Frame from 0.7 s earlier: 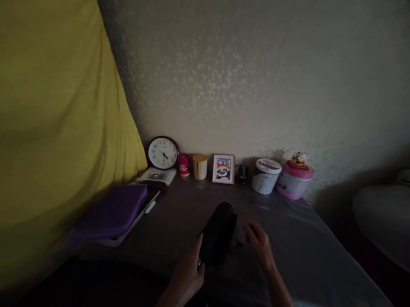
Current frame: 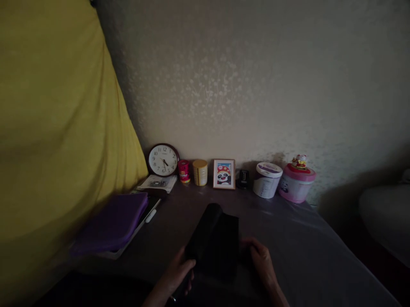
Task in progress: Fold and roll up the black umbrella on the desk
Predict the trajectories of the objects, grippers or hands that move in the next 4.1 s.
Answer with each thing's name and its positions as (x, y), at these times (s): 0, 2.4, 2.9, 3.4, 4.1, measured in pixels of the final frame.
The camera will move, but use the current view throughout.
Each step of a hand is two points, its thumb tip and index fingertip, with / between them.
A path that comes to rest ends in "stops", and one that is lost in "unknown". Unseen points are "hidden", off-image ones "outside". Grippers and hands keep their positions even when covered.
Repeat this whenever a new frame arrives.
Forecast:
black folding umbrella: (208, 237) (215, 231) (226, 234) (231, 243) (232, 246)
left hand: (194, 259)/(189, 242) (209, 278)/(213, 269) (216, 273)/(213, 243) (214, 276)/(216, 244) (213, 280)/(215, 242)

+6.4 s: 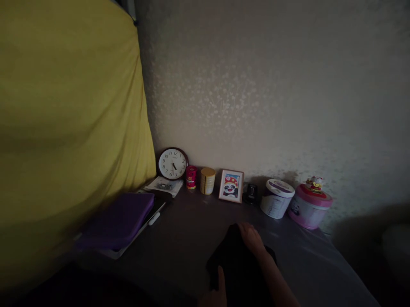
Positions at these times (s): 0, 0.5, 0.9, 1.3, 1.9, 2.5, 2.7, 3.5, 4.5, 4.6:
left hand: (225, 302)/(219, 269) (228, 306)/(218, 270) (229, 305)/(219, 270) (227, 306)/(218, 270) (226, 306)/(219, 274) (229, 306)/(226, 266) outside/(223, 267) (227, 305)/(218, 266) (226, 293)/(216, 266) (227, 293)/(216, 267)
right hand: (243, 229)/(236, 227) (273, 266)/(273, 264) (269, 272)/(268, 267) (237, 243)/(238, 235) (221, 245)/(222, 237) (219, 247)/(215, 252) (226, 260)/(218, 258) (234, 227)/(229, 225) (273, 272)/(267, 264) (271, 260)/(266, 265)

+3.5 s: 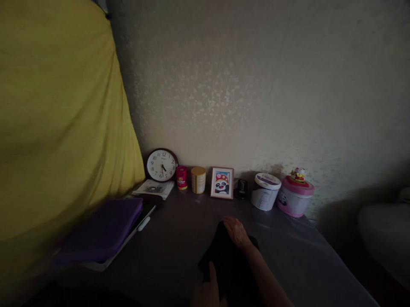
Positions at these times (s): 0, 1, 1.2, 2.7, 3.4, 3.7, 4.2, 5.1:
left hand: (220, 299)/(210, 263) (219, 288)/(208, 263) (219, 288)/(208, 263) (218, 297)/(207, 268) (223, 291)/(225, 263) (219, 300)/(220, 260) (213, 290)/(218, 259) (217, 291)/(213, 258)
right hand: (225, 223)/(220, 221) (263, 260)/(257, 253) (261, 250)/(256, 255) (216, 228)/(217, 227) (219, 247)/(212, 246) (223, 229)/(217, 227) (224, 235)/(218, 231) (255, 244)/(251, 247)

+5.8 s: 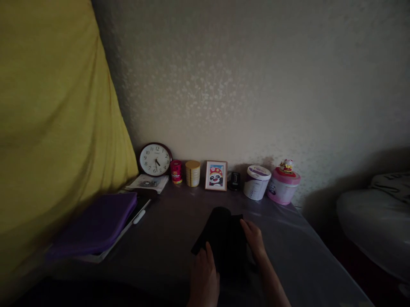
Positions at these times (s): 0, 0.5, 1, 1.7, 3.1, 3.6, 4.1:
black folding umbrella: (222, 241) (219, 241) (218, 242) (219, 241) (228, 236) (219, 238) (224, 246)
left hand: (210, 272)/(208, 244) (210, 272)/(210, 252) (206, 270)/(204, 246) (209, 274)/(213, 248) (200, 256)/(201, 256) (202, 262)/(204, 239) (209, 270)/(202, 239)
right hand: (241, 220)/(239, 222) (218, 211)/(219, 209) (212, 217)/(214, 210) (215, 237)/(209, 234) unknown

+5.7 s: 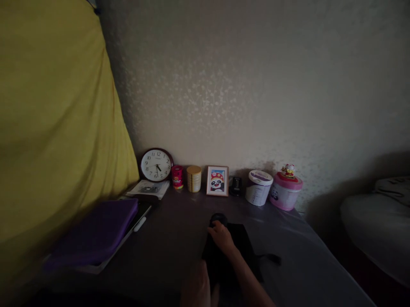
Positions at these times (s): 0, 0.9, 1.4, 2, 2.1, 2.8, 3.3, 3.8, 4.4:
left hand: (212, 283)/(205, 261) (207, 277)/(215, 254) (207, 277)/(211, 255) (207, 287)/(211, 255) (206, 287)/(210, 256) (206, 283)/(210, 257) (207, 280)/(210, 264) (213, 279)/(213, 264) (215, 282)/(214, 255)
right hand: (210, 229)/(210, 225) (215, 229)/(209, 228) (212, 231)/(208, 231) (251, 233)/(248, 236) (250, 235)/(246, 239) (229, 226)/(227, 226) (212, 227)/(212, 224) (209, 231)/(207, 240) (214, 243)/(207, 243)

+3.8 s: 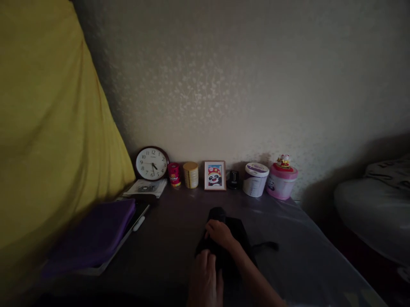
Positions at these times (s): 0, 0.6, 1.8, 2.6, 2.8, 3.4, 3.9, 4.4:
left hand: (213, 270)/(214, 255) (216, 272)/(214, 248) (210, 288)/(214, 245) (210, 287)/(212, 247) (209, 285)/(212, 247) (210, 274)/(213, 256) (213, 273)/(213, 254) (213, 274)/(215, 247)
right hand: (208, 225)/(206, 233) (214, 236)/(207, 237) (248, 226)/(245, 227) (239, 226)/(237, 225) (233, 221)/(231, 220) (211, 220)/(211, 217) (209, 225)/(205, 228) (214, 235)/(207, 235)

